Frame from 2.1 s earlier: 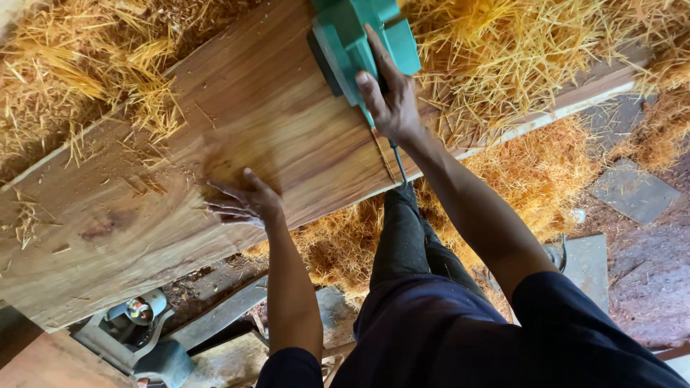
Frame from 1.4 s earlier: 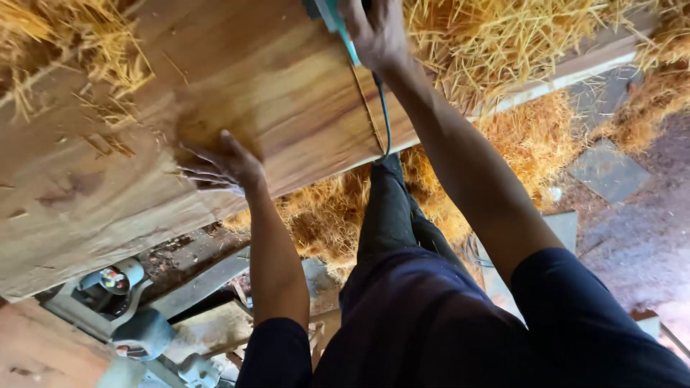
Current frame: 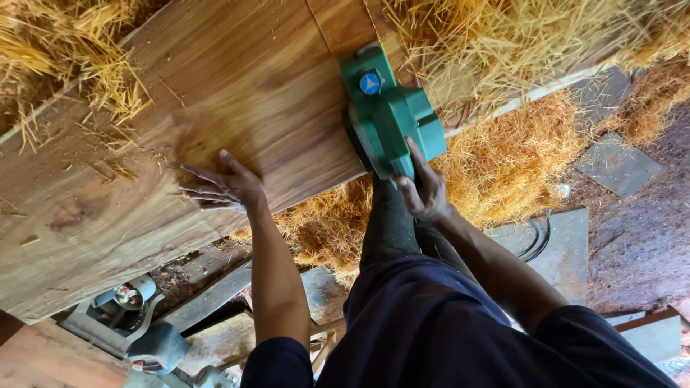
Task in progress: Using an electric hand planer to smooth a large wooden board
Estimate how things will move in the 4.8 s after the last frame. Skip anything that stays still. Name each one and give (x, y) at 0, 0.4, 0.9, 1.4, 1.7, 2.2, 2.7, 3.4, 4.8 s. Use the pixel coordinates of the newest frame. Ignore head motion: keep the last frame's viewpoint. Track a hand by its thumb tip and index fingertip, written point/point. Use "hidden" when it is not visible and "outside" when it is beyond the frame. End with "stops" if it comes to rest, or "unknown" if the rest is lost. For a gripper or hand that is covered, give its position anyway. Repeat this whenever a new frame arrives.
green electric hand planer: (390, 119) (371, 77) (349, 24) outside outside (374, 80) (420, 174) (406, 167) (397, 164)
left hand: (219, 152)/(179, 166) (219, 151)/(178, 165) (218, 150)/(179, 166) (219, 149)/(179, 164) (219, 148)/(180, 165) (218, 149)/(178, 166) (318, 178)/(324, 180) (387, 211)/(379, 191) (480, 241)/(465, 218)
right hand: (401, 181)/(406, 143) (377, 137)/(385, 89) (358, 84)/(366, 31) (322, 0)/outside outside (365, 129)/(377, 76) (402, 217)/(376, 196) (399, 216)/(394, 217) (400, 213)/(380, 206)

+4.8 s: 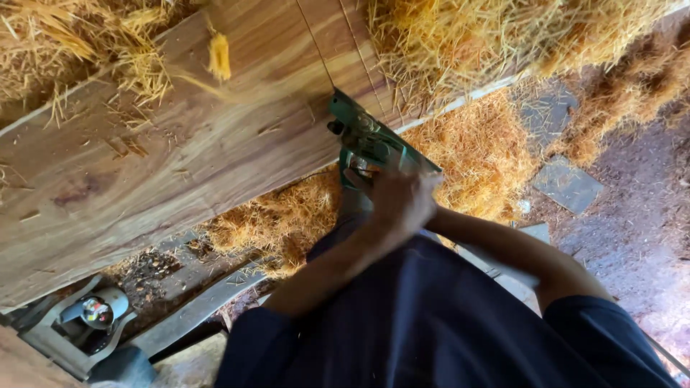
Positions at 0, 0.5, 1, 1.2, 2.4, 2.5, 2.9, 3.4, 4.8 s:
green electric hand planer: (374, 144) (385, 145) (376, 146) (377, 143) (403, 146) (413, 158) (430, 184) (422, 147) (359, 7)
large heap of wood shavings: (442, 43) (442, 43) (442, 43) (442, 43) (453, 39) (454, 39) (586, 119) hidden hidden
left hand: (435, 180)/(422, 160) (413, 176)/(400, 143) (361, 178)/(354, 181) (346, 168)/(349, 155) unknown
right hand: (376, 185)/(360, 180) (382, 188)/(372, 186) (375, 192)/(367, 190) (375, 187)/(352, 176) (386, 192)/(384, 161) (406, 199)/(406, 165) (433, 222)/(449, 190) (426, 190)/(439, 160) (360, 6)/outside

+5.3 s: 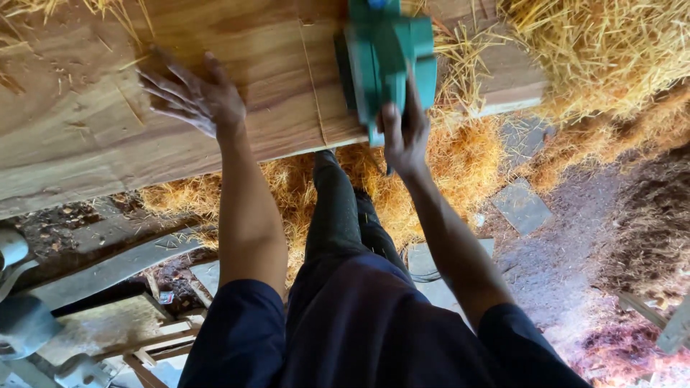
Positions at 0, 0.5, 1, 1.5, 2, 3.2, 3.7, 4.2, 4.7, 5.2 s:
green electric hand planer: (388, 65) (388, 142) (377, 58) outside outside (389, 64) outside outside (390, 6) (393, 142)
left hand: (203, 52)/(151, 53) (203, 54)/(151, 52) (203, 53)/(149, 45) (201, 53)/(148, 49) (205, 50)/(150, 48) (205, 49)/(153, 39) (201, 43)/(148, 39) (200, 42)/(144, 37) (205, 46)/(151, 42) (204, 45)/(151, 37)
right hand: (392, 108)/(407, 65) (393, 196)/(406, 164) (381, 115)/(379, 81) outside outside (384, 121)/(397, 80) outside outside (386, 44)/outside (392, 200)/(402, 166)

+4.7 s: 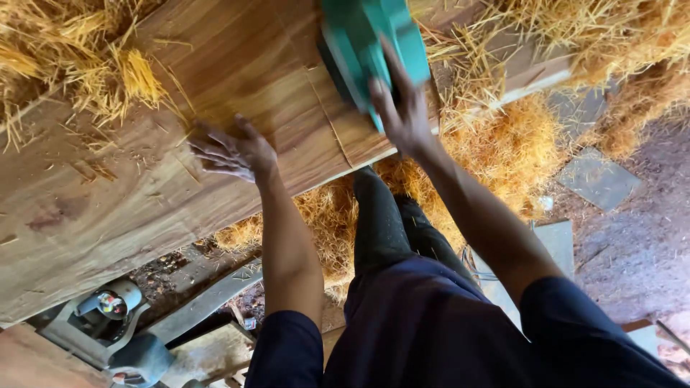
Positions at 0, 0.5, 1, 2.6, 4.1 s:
green electric hand planer: (372, 48) (413, 157) (398, 95) hidden (327, 115)
left hand: (234, 114)/(194, 123) (234, 114)/(193, 119) (234, 114)/(194, 119) (208, 132)/(169, 148) (205, 134)/(162, 149)
right hand: (375, 83)/(381, 36) (424, 212)/(428, 177) (402, 151)/(406, 109) unknown

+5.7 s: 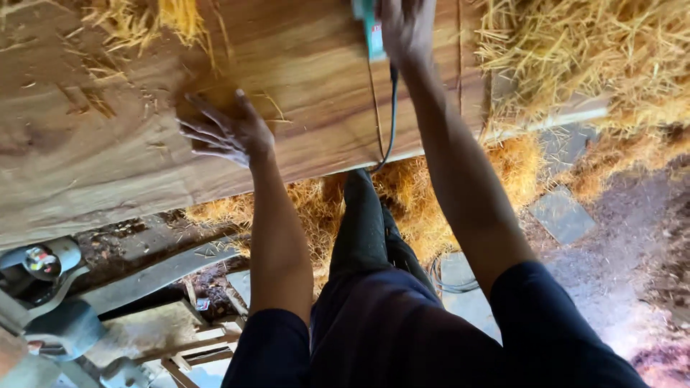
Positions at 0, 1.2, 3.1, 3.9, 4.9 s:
green electric hand planer: hidden (416, 135) hidden (413, 175) (412, 126)

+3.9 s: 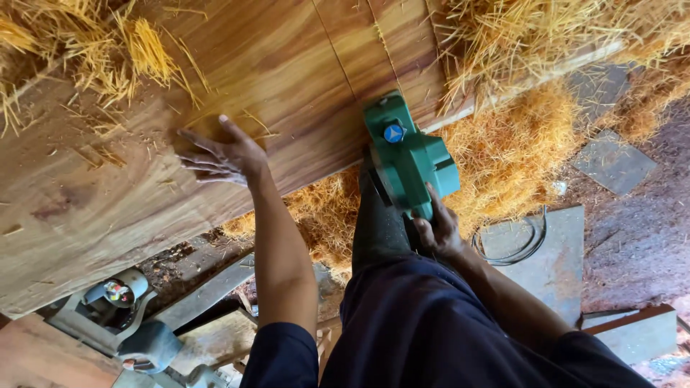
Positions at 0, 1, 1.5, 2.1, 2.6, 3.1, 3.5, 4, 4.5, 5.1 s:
green electric hand planer: (410, 164) (392, 116) (372, 72) outside outside (327, 30) (381, 107) (403, 152) (385, 125) (355, 67)
right hand: (422, 222)/(428, 187) (400, 179)/(408, 140) (378, 134)/(388, 87) (344, 58)/(351, 4) outside (343, 10)/(333, 15) (398, 163)/(404, 119) (418, 210)/(428, 174) (401, 181)/(410, 140) (368, 119)/(376, 74)

